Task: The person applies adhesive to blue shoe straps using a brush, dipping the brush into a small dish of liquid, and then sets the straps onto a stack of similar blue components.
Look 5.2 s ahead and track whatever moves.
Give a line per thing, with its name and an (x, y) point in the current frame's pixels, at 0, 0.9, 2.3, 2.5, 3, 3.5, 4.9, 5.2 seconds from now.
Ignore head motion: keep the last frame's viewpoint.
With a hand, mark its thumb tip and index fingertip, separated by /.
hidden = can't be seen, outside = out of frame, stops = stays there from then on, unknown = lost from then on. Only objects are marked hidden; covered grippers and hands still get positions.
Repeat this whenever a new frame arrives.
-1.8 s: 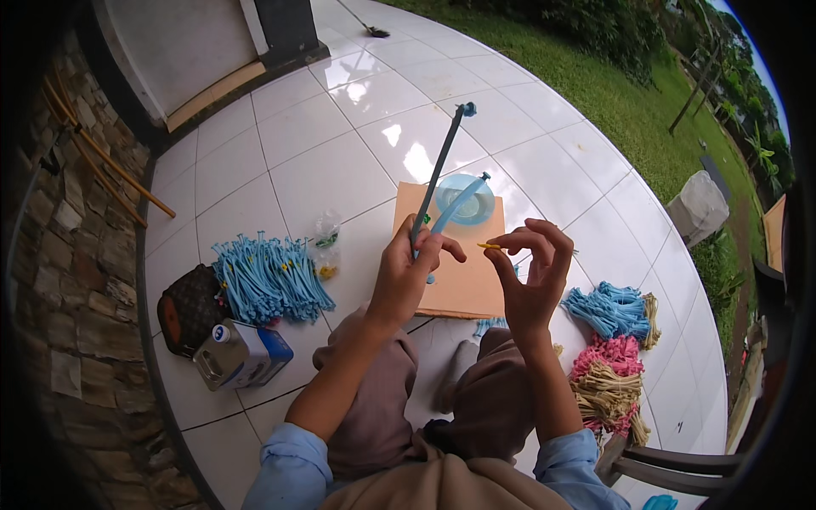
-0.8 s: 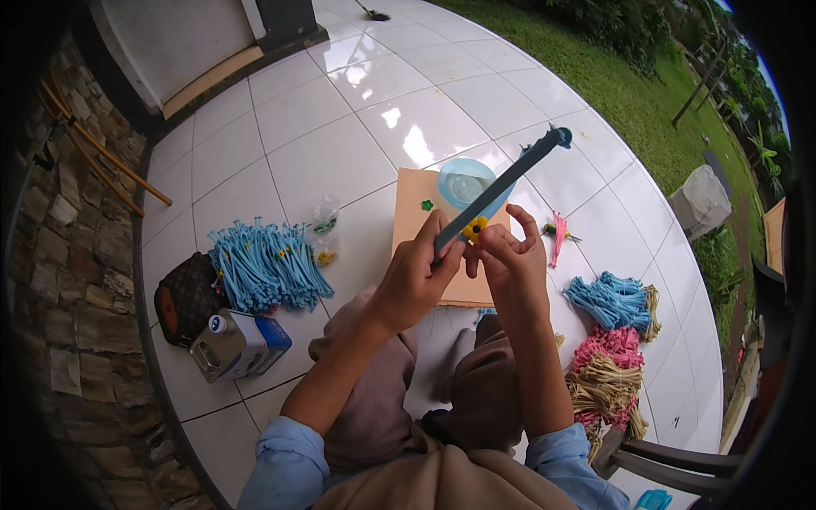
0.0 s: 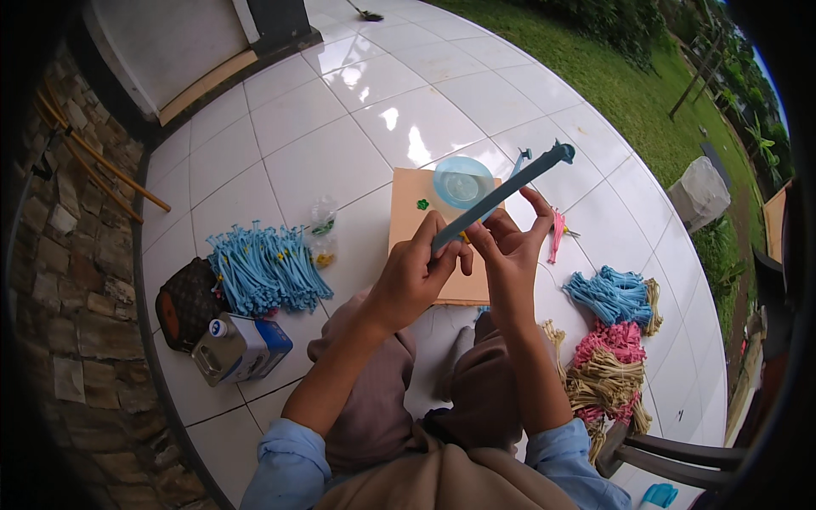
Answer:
light blue sandal straps: (467, 221) (386, 187) (409, 177) (430, 209) (421, 228) (402, 216) (365, 207) (392, 217)
yellow flower ornament: (467, 237) (386, 149) hidden hidden hidden hidden hidden hidden
green flower ornament: (422, 204) (422, 204) (422, 204) (422, 204) (422, 204) (422, 204) (423, 205) (430, 228)
left hand: (458, 244)/(447, 242) (395, 156)/(395, 162) (415, 202)/(409, 193) (421, 220)/(411, 216) (423, 239)/(412, 245) (383, 199)/(400, 202) (381, 204)/(381, 211) (425, 222)/(409, 217)
right hand: (468, 222)/(518, 190) (412, 262)/(433, 203) (443, 206)/(465, 155) (488, 191)/(500, 144) (482, 194)/(483, 160) (465, 220)/(461, 190) (426, 215)/(429, 159) (434, 238)/(435, 184)

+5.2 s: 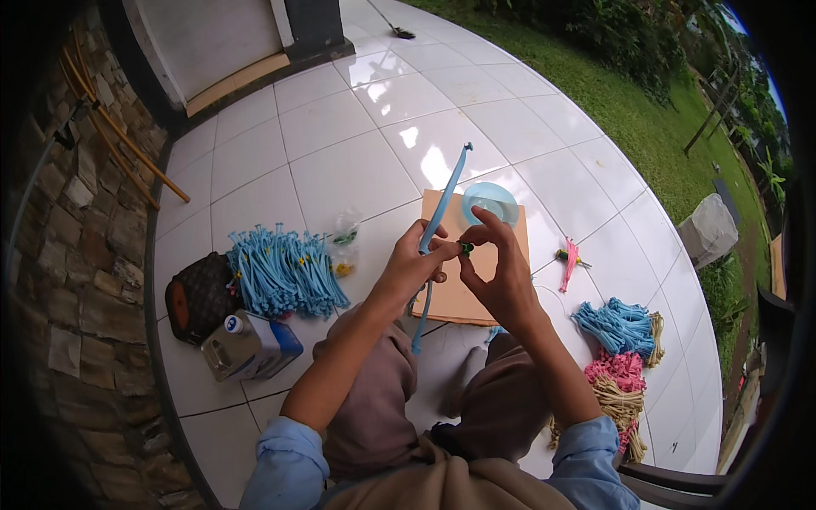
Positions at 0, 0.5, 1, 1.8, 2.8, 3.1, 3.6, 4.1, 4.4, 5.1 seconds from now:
light blue sandal straps: (428, 235) (425, 239) (444, 224) (463, 216) (473, 211) (457, 210) (455, 229) (433, 239) (399, 272) (262, 244)
green flower ornament: (465, 247) (460, 251) (493, 221) (461, 226) (455, 226) (450, 224) (436, 242) (420, 245) (410, 247) (275, 246)
left hand: (460, 242)/(443, 236) (454, 246)/(439, 237) (442, 227)/(449, 245) (451, 234)/(456, 251) (451, 231)/(458, 249) (439, 234)/(439, 256) (437, 250)/(441, 255) (430, 237)/(423, 258) (400, 228)/(412, 250) (251, 213)/(241, 206)
right hand: (467, 257)/(477, 207) (472, 261)/(469, 228) (495, 227)/(521, 198) (470, 226)/(503, 216) (460, 215)/(506, 184) (469, 198)/(494, 178) (484, 202)/(537, 176) (479, 212)/(511, 175) (432, 233)/(436, 204) (298, 249)/(302, 227)

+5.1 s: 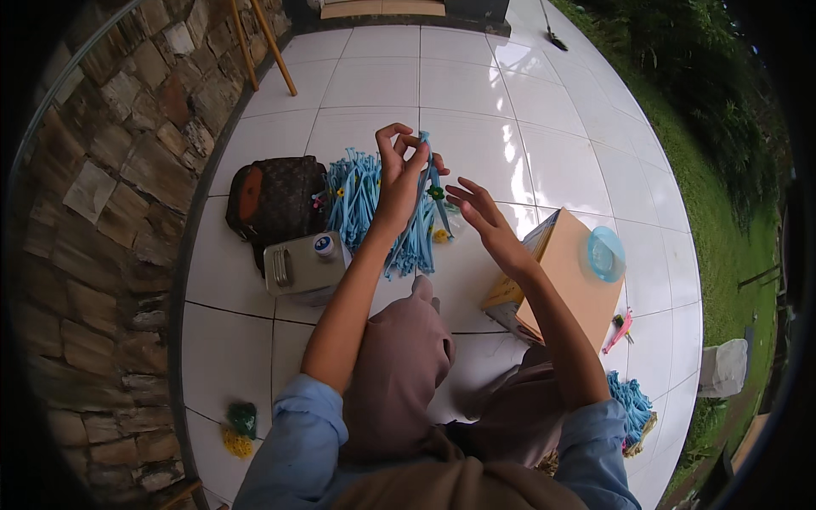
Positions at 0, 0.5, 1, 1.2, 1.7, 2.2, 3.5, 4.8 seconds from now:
light blue sandal straps: (430, 185) (406, 218) (410, 210) (410, 210) (439, 226) (437, 227) (441, 209) hidden
green flower ornament: (436, 193) (419, 198) (409, 201) (409, 201) hidden hidden (443, 210) hidden
left hand: (429, 146)/(415, 132) (401, 223)/(394, 208) (418, 262)/(406, 231) (417, 254)/(407, 225) (423, 249)/(417, 224) (431, 226)/(429, 230) (443, 225)/(433, 224) (639, 299)/(637, 295)
right hand: (457, 209)/(457, 185) (409, 235)/(419, 226) (415, 243)/(431, 236) (413, 241)/(426, 230) (433, 249)/(437, 229) (436, 239)/(439, 233) (459, 232)/(460, 235) (675, 332)/(680, 337)

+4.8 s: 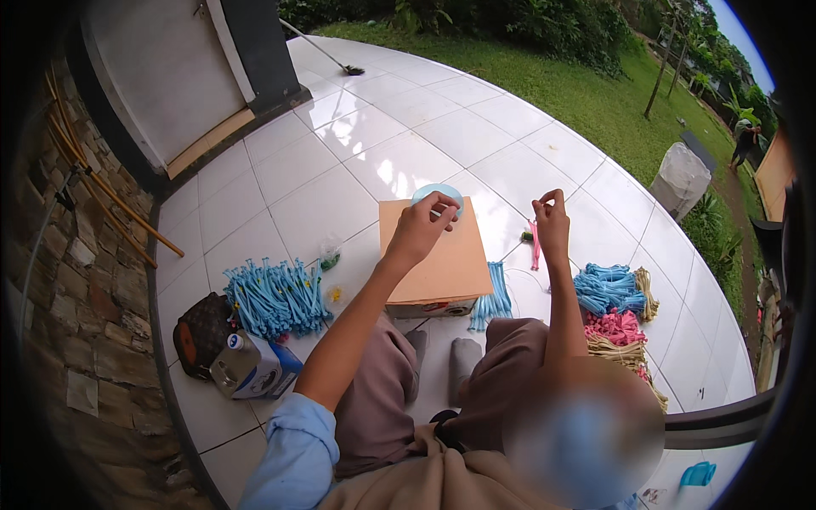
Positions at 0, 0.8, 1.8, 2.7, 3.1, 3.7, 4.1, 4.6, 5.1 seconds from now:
light blue sandal straps: hidden hidden (532, 232) (527, 192) (512, 172) (524, 186) (521, 195) (545, 188) (488, 153)
single light blue sandal strap: hidden hidden hidden (518, 263) (521, 254) (527, 267) (516, 264) (515, 294) hidden
left hand: (446, 212)/(447, 211) (499, 333)/(501, 319) (532, 253)/(520, 234) (542, 201)/(546, 213) (520, 173)/(527, 190) (522, 196)/(518, 212) (519, 201)/(520, 209) (538, 204)/(536, 196) (480, 173)/(477, 168)
right hand: (530, 201)/(540, 200) (510, 314)/(514, 308) (542, 218)/(546, 221) (532, 239)/(547, 213) (524, 220)/(528, 214) (521, 244)/(511, 235) (529, 241)/(527, 236) (548, 196)/(547, 196) (488, 163)/(488, 159)

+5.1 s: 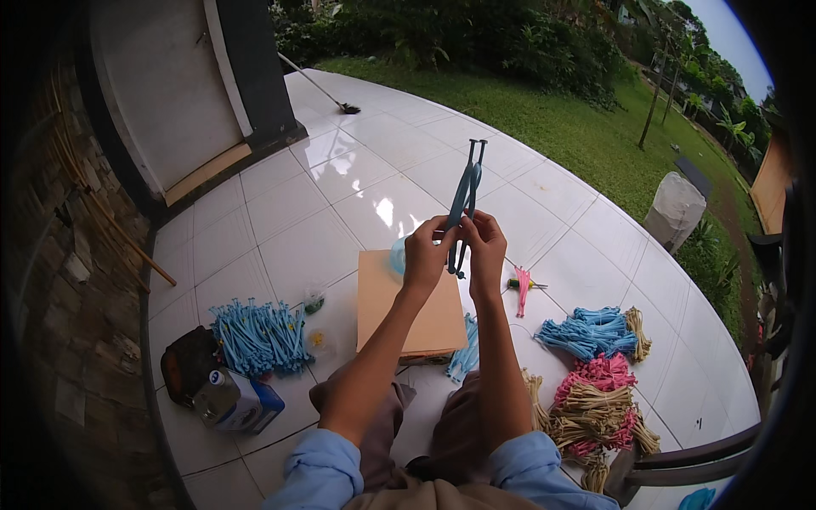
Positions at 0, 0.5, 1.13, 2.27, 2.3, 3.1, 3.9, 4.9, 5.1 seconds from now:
light blue sandal straps: (464, 208) (429, 210) (445, 217) (406, 255) (406, 255) (409, 258) (461, 270) (452, 295) (449, 298)
left hand: (455, 228)/(454, 223) (406, 223)/(404, 222) (419, 217)/(427, 212) (394, 269)/(389, 255) (393, 269)/(388, 254) (400, 259)/(398, 265) (411, 263)/(401, 257) (417, 304)/(415, 299) (411, 307)/(411, 300)
right hand: (463, 218)/(465, 213) (438, 223)/(436, 221) (462, 226)/(456, 229) (446, 257)/(456, 234) (449, 256)/(458, 236) (422, 249)/(422, 237) (470, 271)/(481, 256) (466, 296)/(468, 286) (461, 299)/(462, 290)

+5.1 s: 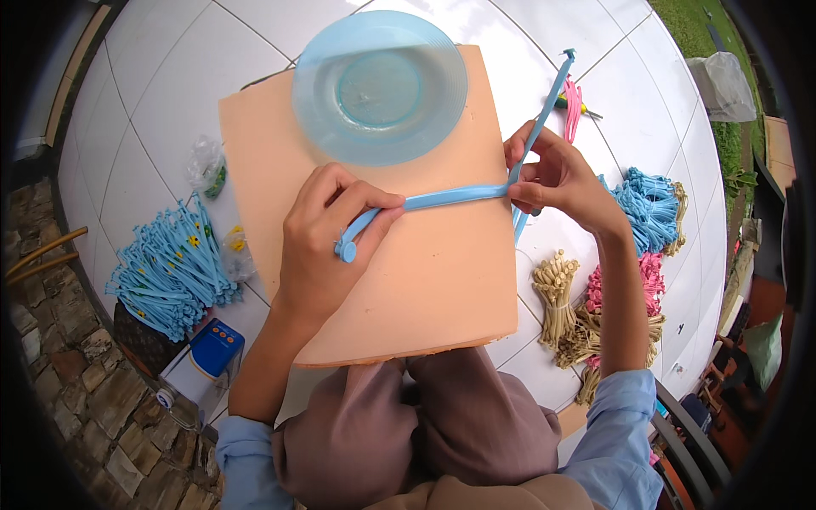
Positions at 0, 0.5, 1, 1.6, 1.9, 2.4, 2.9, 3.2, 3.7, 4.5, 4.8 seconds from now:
light blue sandal straps: (485, 191) (483, 195) (485, 195) (484, 193) (486, 191) (487, 193) (481, 192) (481, 194) (476, 195) (456, 196) (454, 196)
left hand: (390, 214)/(386, 205) (383, 214)/(388, 205) (389, 219)/(395, 206) (386, 217)/(392, 204) (390, 217)/(396, 204) (389, 222)/(415, 203) (379, 238)/(430, 207) (375, 229)/(432, 205) (376, 233)/(428, 201) (326, 264)/(352, 218) (380, 260)/(407, 195)
right hand: (511, 193)/(512, 162) (511, 195)/(510, 161) (511, 196)/(514, 158) (510, 195)/(513, 156) (515, 191)/(511, 152) (505, 188)/(500, 141) (504, 193)/(496, 138) (503, 189)/(512, 140) (508, 194)/(501, 189) (489, 196)/(498, 189) (488, 196)/(497, 188)

